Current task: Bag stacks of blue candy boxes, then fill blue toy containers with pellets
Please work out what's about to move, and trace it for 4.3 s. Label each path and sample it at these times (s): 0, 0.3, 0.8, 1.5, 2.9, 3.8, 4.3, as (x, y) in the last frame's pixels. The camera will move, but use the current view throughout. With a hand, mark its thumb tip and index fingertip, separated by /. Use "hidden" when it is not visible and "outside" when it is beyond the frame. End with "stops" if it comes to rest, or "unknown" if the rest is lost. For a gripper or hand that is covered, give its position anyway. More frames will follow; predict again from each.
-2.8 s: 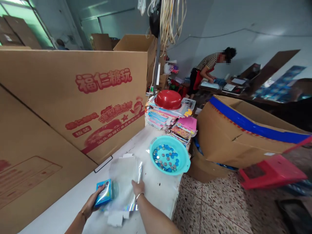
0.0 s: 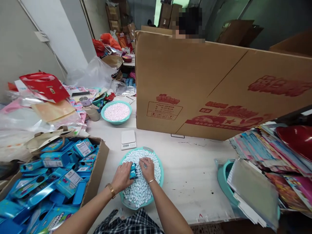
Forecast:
left hand: (130, 178)/(133, 165) (135, 175)/(136, 162) (135, 177)/(134, 163) (135, 179)/(130, 165) (137, 177)/(137, 163) (139, 179)/(136, 165) (139, 176)/(136, 161)
right hand: (141, 162)/(140, 159) (143, 158)/(142, 160) (144, 155)/(141, 159) (142, 158)/(139, 161) (146, 157)/(145, 161) stops

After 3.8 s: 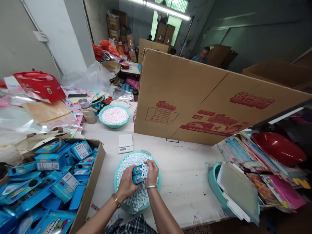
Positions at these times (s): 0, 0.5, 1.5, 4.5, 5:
pair of blue candy containers: (138, 174) (138, 172) (136, 177) (184, 144) (188, 145)
left hand: (139, 179)/(136, 166) (139, 177)/(136, 162) (139, 185)/(135, 166) (201, 150)/(194, 142) (206, 152)/(194, 142)

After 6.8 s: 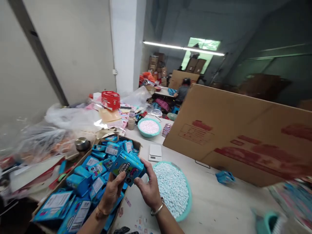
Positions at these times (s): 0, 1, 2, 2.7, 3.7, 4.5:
pair of blue candy containers: (128, 167) (203, 208) (157, 193) (170, 186) (170, 179) (173, 184)
left hand: (124, 170)/(123, 160) (200, 209)/(193, 186) (155, 200)/(155, 186) (168, 190)/(166, 178) (172, 185)/(167, 172) (172, 188)/(171, 174)
right hand: (134, 180)/(140, 159) (217, 197)/(205, 192) (163, 198)/(168, 184) (175, 176)/(173, 175) (179, 165)/(177, 168) (177, 169)/(176, 171)

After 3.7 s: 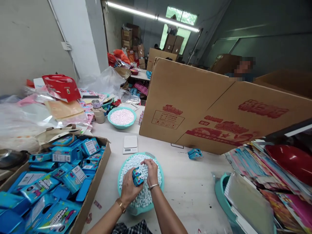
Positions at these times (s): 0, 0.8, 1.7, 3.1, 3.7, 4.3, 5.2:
pair of blue candy containers: (138, 176) (139, 181) (123, 186) (137, 173) (137, 171) (134, 172) (135, 178)
left hand: (140, 183)/(135, 170) (139, 186)/(139, 171) (123, 191)/(124, 176) (137, 183)/(135, 169) (139, 181)/(136, 167) (139, 179)/(134, 166) (139, 185)/(136, 167)
right hand: (145, 161)/(143, 164) (145, 165)/(143, 167) (134, 160)/(132, 156) (142, 163)/(141, 166) (145, 160)/(143, 163) (145, 160)/(139, 162) (148, 163)/(143, 161)

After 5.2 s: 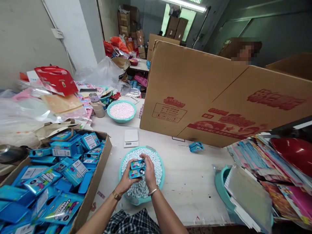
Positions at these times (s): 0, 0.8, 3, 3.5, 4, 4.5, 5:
pair of blue candy containers: (137, 169) (133, 171) (198, 154) stops
left hand: (140, 177)/(137, 160) (137, 181)/(134, 159) (91, 212)/(89, 205) (99, 196)/(102, 199) (116, 156)/(113, 152) (114, 155)/(115, 155) (132, 172)/(128, 161)
right hand: (149, 156)/(144, 154) (146, 176)/(149, 157) (179, 176)/(178, 171) (115, 160)/(116, 156) (116, 147)/(117, 145) (126, 150)/(127, 151) (114, 156)/(116, 154)

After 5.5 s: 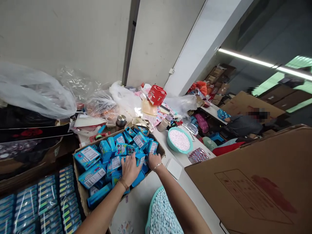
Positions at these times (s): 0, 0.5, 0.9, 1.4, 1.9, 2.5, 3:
pair of blue candy containers: hidden (145, 162) (181, 214) outside (177, 204) (176, 203) (182, 210)
left hand: (140, 162)/(136, 153) (135, 161)/(139, 160) (173, 204)/(172, 195) outside (177, 218)/(177, 194) (171, 201)/(182, 204) (176, 212)/(186, 205)
right hand: (148, 162)/(150, 155) (158, 162)/(160, 155) (201, 233)/(203, 219) outside outside/(196, 228) (181, 218)/(190, 217) (199, 220)/(193, 215)

